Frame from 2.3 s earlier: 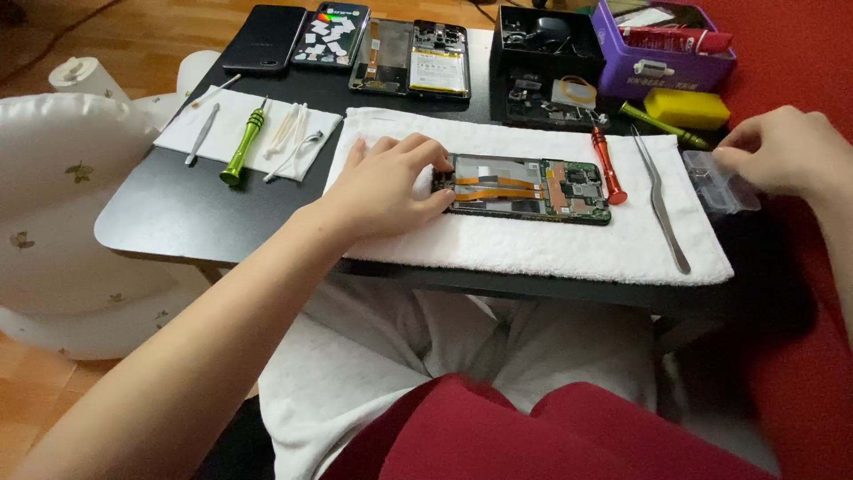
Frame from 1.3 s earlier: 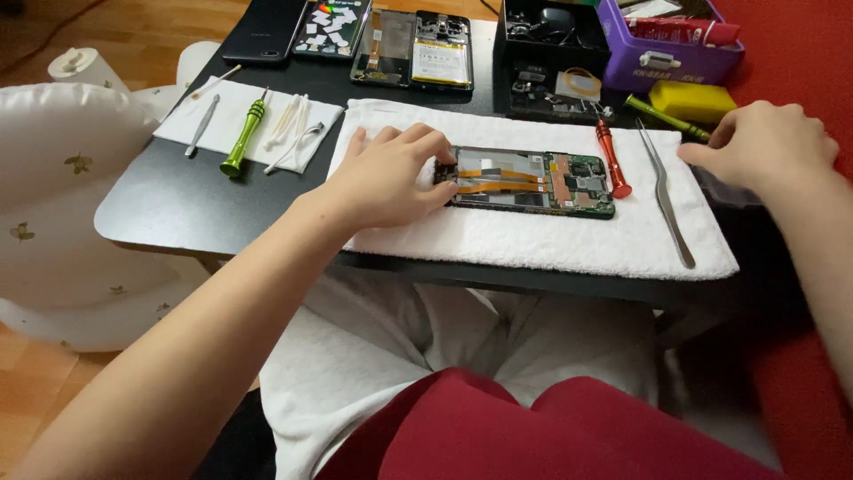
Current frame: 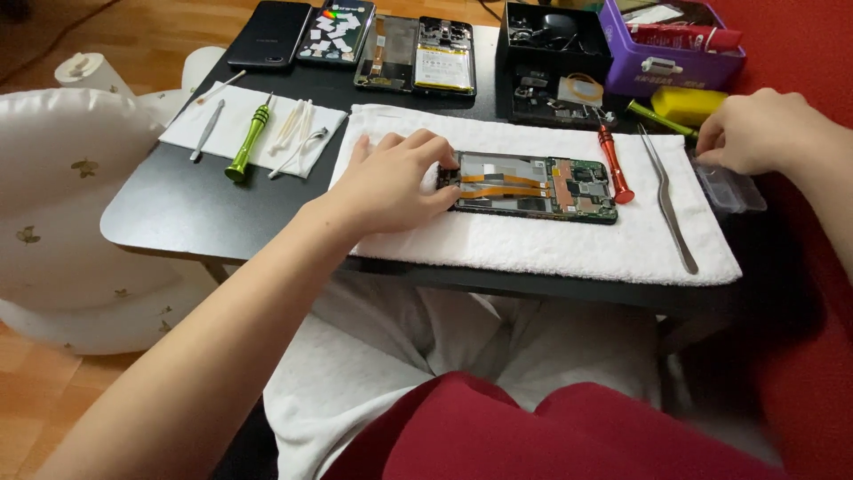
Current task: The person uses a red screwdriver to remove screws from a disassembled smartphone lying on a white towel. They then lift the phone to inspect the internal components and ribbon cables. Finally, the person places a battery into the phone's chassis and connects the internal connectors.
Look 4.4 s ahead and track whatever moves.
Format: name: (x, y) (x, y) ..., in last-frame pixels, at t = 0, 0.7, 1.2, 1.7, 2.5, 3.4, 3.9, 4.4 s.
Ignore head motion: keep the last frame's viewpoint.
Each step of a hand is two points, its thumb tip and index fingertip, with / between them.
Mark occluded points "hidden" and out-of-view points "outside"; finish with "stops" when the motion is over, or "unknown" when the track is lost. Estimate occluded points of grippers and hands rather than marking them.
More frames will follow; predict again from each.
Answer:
right hand: (699, 161)/(703, 155) (705, 155)/(706, 163) (698, 159)/(697, 153) (692, 162)/(697, 154) (704, 147)/(710, 162) (705, 139)/(715, 145) (581, 157)/(579, 157) (475, 172)/(475, 174)

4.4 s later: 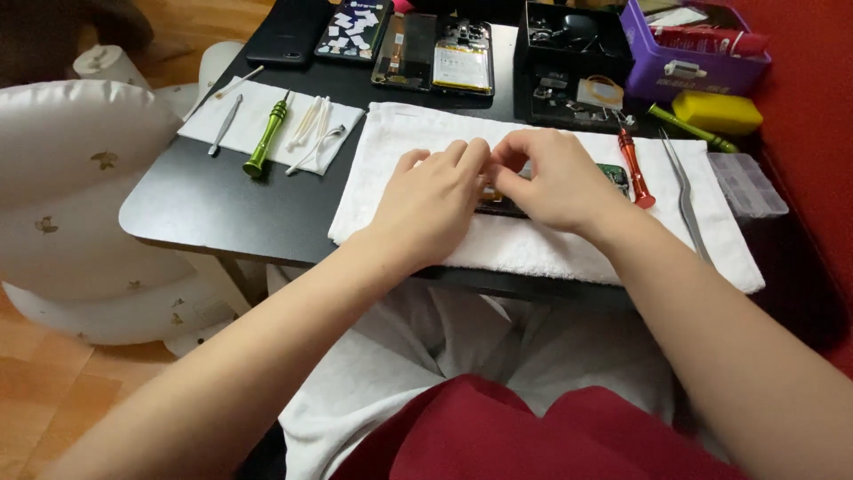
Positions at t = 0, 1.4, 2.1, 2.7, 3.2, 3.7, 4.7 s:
red screwdriver: (634, 168) (634, 168) (620, 118) (570, 122) (563, 122) (561, 124) (543, 105)
left hand: (474, 180)/(479, 176) (464, 174)/(468, 180) stops
right hand: (489, 173)/(488, 175) (659, 180)/(671, 153) (647, 106)/(621, 83) (550, 105)/(540, 133) (535, 111)/(530, 126) (536, 109)/(532, 128) (508, 107)/(512, 125)

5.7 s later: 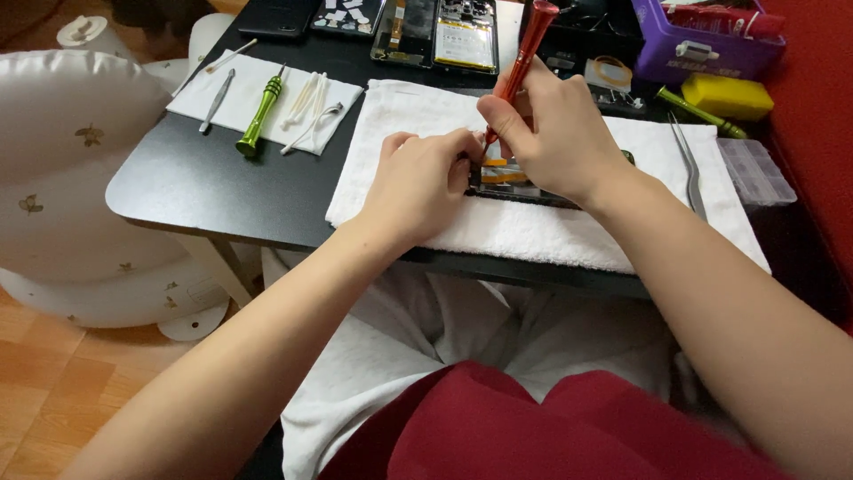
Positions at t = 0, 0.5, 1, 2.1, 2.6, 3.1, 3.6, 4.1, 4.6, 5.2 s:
red screwdriver: (516, 76) (519, 79) (510, 76) (509, 66) (501, 72) (503, 76) (505, 78) (515, 78) (499, 82) (502, 76)
left hand: (455, 161)/(479, 166) (465, 171)/(471, 144) (467, 170)/(484, 155) (470, 169)/(480, 156) (466, 173)/(478, 158) (471, 170)/(485, 151) (476, 163)/(480, 140) (492, 147)/(490, 153) (487, 158)/(481, 160) (482, 153)/(485, 154)
right hand: (483, 102)/(500, 109) (488, 109)/(495, 113) (484, 107)/(492, 120) (493, 94)/outside (485, 99)/outside (484, 107)/(491, 95) (471, 104)/(500, 108) (474, 102)/(509, 117) (499, 99)/(477, 86) (477, 90)/(511, 100)

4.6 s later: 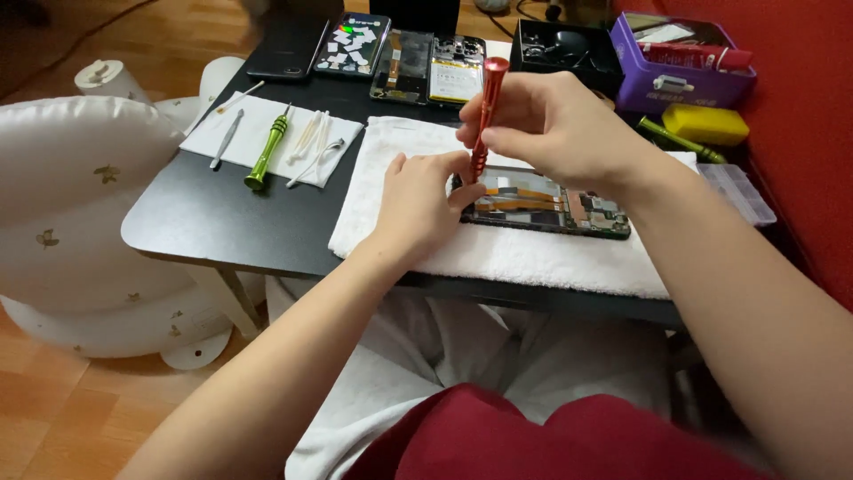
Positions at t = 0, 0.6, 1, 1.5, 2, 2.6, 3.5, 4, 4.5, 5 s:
red screwdriver: (485, 121) (488, 115) (491, 126) (501, 116) (505, 117) (500, 117) (502, 115) (496, 122) (503, 120) (490, 117)
left hand: (479, 187)/(473, 189) (473, 183)/(476, 184) (473, 187)/(476, 188) (472, 205)/(467, 178) stops
right hand: (486, 137)/(465, 125) (466, 127)/(497, 136) (483, 142)/(464, 136) (471, 126)/(492, 127) (499, 137)/(488, 126) (481, 146)/(482, 118) (486, 130)/(483, 123) (473, 128)/(504, 135) (482, 139)/(475, 110) (464, 131)/(492, 142)

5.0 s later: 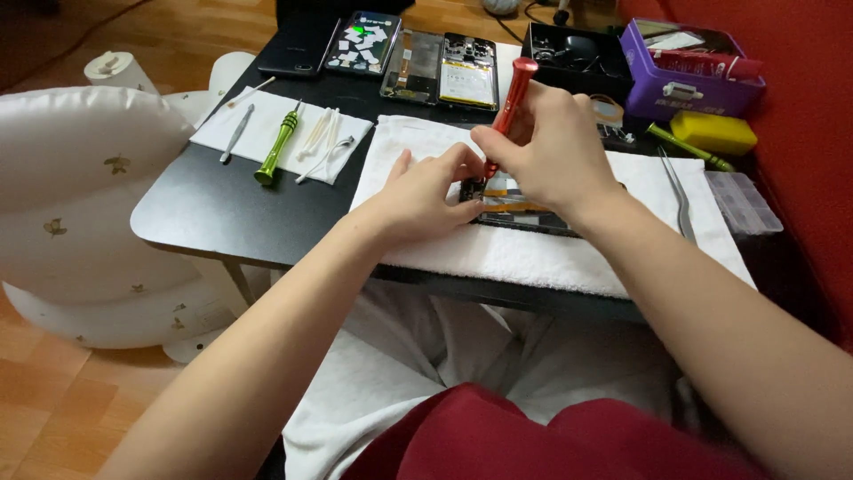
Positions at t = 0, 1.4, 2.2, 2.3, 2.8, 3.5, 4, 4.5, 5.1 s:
right hand: (479, 132)/(505, 143) (507, 128)/(490, 108) (508, 138)/(490, 118) (490, 140)/(482, 144) (486, 124)/(504, 141) (502, 129)/(525, 139) (510, 138)/(496, 135) (471, 124)/(505, 142) (480, 136)/(512, 143)

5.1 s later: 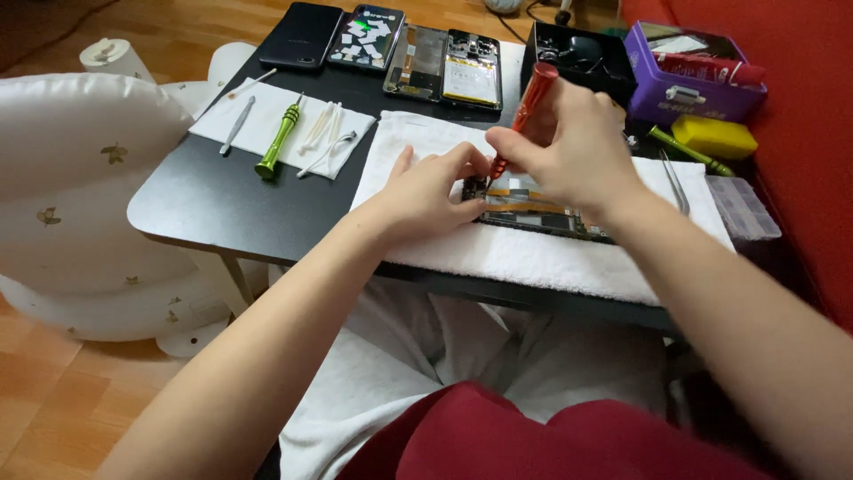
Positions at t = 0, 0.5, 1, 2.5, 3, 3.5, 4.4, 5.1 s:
red screwdriver: (520, 123) (522, 124) (513, 121) (690, 143) (646, 201) (641, 170) stops
left hand: (484, 205)/(485, 179) (486, 204)/(484, 177) (488, 204)/(486, 180) (496, 205)/(495, 173) (506, 220)/(516, 197) (493, 209)/(503, 196) (490, 220)/(494, 204) (446, 94)/(406, 59)
right hand: (486, 133)/(517, 141) (505, 137)/(492, 118) (482, 122)/(523, 147) (668, 130)/(675, 146) (631, 181)/(636, 165) (599, 223)/(577, 212) (599, 234)/(580, 214) (594, 255)/(590, 178)

